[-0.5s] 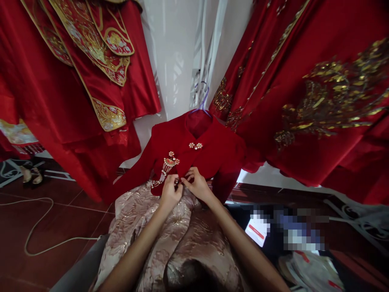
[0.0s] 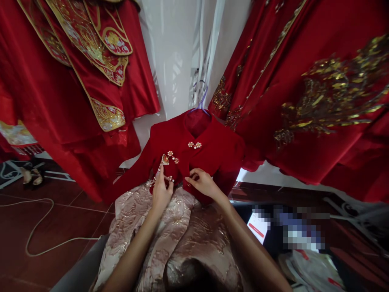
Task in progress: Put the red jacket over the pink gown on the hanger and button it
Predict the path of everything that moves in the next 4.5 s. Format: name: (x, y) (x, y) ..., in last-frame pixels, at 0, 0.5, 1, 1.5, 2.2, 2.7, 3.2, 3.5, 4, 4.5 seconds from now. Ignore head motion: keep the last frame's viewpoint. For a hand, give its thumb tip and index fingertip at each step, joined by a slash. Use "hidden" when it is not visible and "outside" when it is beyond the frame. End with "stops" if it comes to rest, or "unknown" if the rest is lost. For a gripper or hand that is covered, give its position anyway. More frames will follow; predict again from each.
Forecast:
left hand: (171, 182)/(162, 166) (175, 181)/(165, 166) (171, 183)/(170, 182) (171, 183)/(170, 181) (171, 184)/(172, 179) stops
right hand: (186, 179)/(189, 178) (182, 183)/(186, 182) (179, 188)/(185, 185) (178, 184)/(180, 180) (178, 180)/(179, 178) stops

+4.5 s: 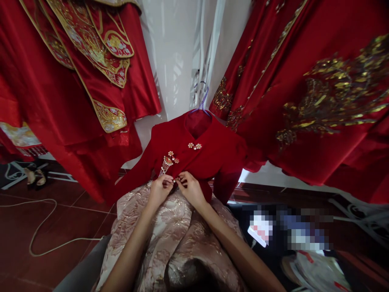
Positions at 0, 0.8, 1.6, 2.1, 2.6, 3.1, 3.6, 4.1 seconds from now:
red velvet jacket with floral clasps: (194, 157) (194, 157) (194, 157) (197, 157) (199, 158) (201, 156) (201, 132) (206, 134)
pink brocade gown: (181, 233) (181, 233) (181, 233) (181, 233) (181, 233) (181, 233) (181, 233) (185, 221)
left hand: (173, 184)/(174, 180) (176, 185)/(176, 182) (172, 162)/(173, 162) (181, 156)/(182, 156) (198, 150)/(198, 147) (197, 146)/(198, 146) (169, 135)/(170, 115) (158, 126)/(160, 122)
right hand: (179, 182)/(179, 177) (180, 182)/(181, 179) (182, 189)/(181, 186) (184, 190)/(183, 187) (202, 195)/(198, 192) (202, 156)/(204, 148) (199, 136)/(219, 134) (226, 127)/(232, 135)

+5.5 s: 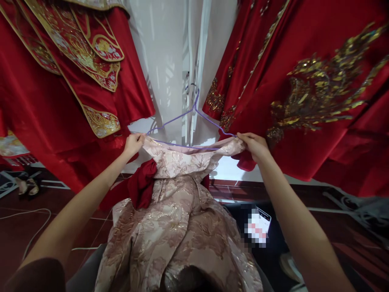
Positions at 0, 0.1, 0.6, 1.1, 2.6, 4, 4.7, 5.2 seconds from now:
red velvet jacket with floral clasps: (141, 185) (141, 185) (141, 185) (141, 185) (141, 185) (141, 187) (140, 161) (155, 157)
left hand: (146, 136)/(145, 142) (146, 142)/(146, 148) (187, 148)/(189, 151) (185, 153)/(185, 157) (143, 135)/(145, 139) (150, 177)/(153, 172) (148, 115)/(150, 120) (174, 122)/(176, 124)
right hand: (237, 134)/(239, 136) (239, 140)/(240, 142) (241, 156)/(240, 158) (235, 141)/(235, 142) (224, 124)/(227, 127) (223, 126)/(224, 129) (223, 126)/(225, 130) (217, 129)/(221, 137)

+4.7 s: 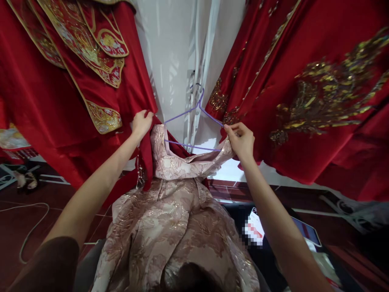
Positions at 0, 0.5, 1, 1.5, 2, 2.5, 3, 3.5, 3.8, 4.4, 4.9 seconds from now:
red velvet jacket with floral clasps: (145, 158) (162, 154) (154, 153) (178, 139) (190, 137) (194, 142) (191, 142) (191, 154) (192, 165) stops
pink brocade gown: (179, 221) (178, 223) (177, 234) stops
left hand: (151, 113)/(153, 117) (177, 121)/(179, 123) (165, 123)/(168, 126) (164, 124)/(165, 129) (166, 128)/(166, 130) (171, 131)/(170, 133) (173, 135)/(170, 136) (177, 143)/(177, 137) (187, 150)/(188, 142) (186, 154)/(187, 150) (188, 152)/(187, 152)
right hand: (226, 126)/(227, 131) (220, 129)/(223, 137) unknown

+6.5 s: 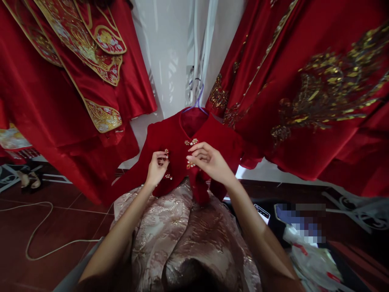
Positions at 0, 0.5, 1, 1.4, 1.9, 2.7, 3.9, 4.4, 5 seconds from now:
red velvet jacket with floral clasps: (185, 157) (194, 154) (195, 155) (196, 155) (191, 154) stops
left hand: (168, 161)/(165, 155) (169, 161)/(168, 155) (169, 158)/(169, 154) (169, 159)/(169, 154) (168, 172)/(166, 167) (172, 183)/(170, 176) (171, 183)/(171, 178) (172, 182)/(166, 178) (173, 183)/(171, 181)
right hand: (191, 158)/(192, 152) (174, 157)/(175, 149) (175, 157)/(173, 151) (175, 157)/(174, 151) (182, 168)/(181, 166) (177, 180)/(179, 179) (176, 178)/(176, 177) (177, 176)/(179, 171) (176, 180)/(175, 176)

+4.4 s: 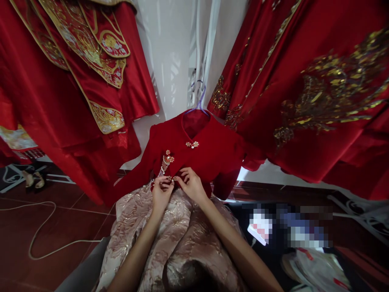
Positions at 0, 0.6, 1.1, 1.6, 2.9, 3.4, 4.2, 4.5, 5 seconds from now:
red velvet jacket with floral clasps: (192, 157) (192, 157) (192, 157) (192, 157) (193, 159) (194, 158) (193, 143) (193, 133) (191, 139)
pink brocade gown: (179, 233) (179, 233) (179, 233) (179, 233) (179, 233) (179, 233) (179, 233) (179, 233) (177, 221)
left hand: (174, 183)/(168, 179) (175, 184)/(172, 182) (174, 183)/(172, 182) (171, 162)/(172, 162) (193, 147)/(195, 145) (196, 149)/(197, 148) (173, 133)/(178, 121) (159, 134)/(162, 119) (152, 143)/(152, 141)
right hand: (179, 178)/(181, 172) (177, 181)/(177, 177) (177, 181)/(176, 179) (183, 179)/(186, 181) (184, 181)/(188, 182) (182, 180)/(182, 181) (189, 128)/(210, 125) (209, 133)/(224, 134) (232, 122)/(241, 137)

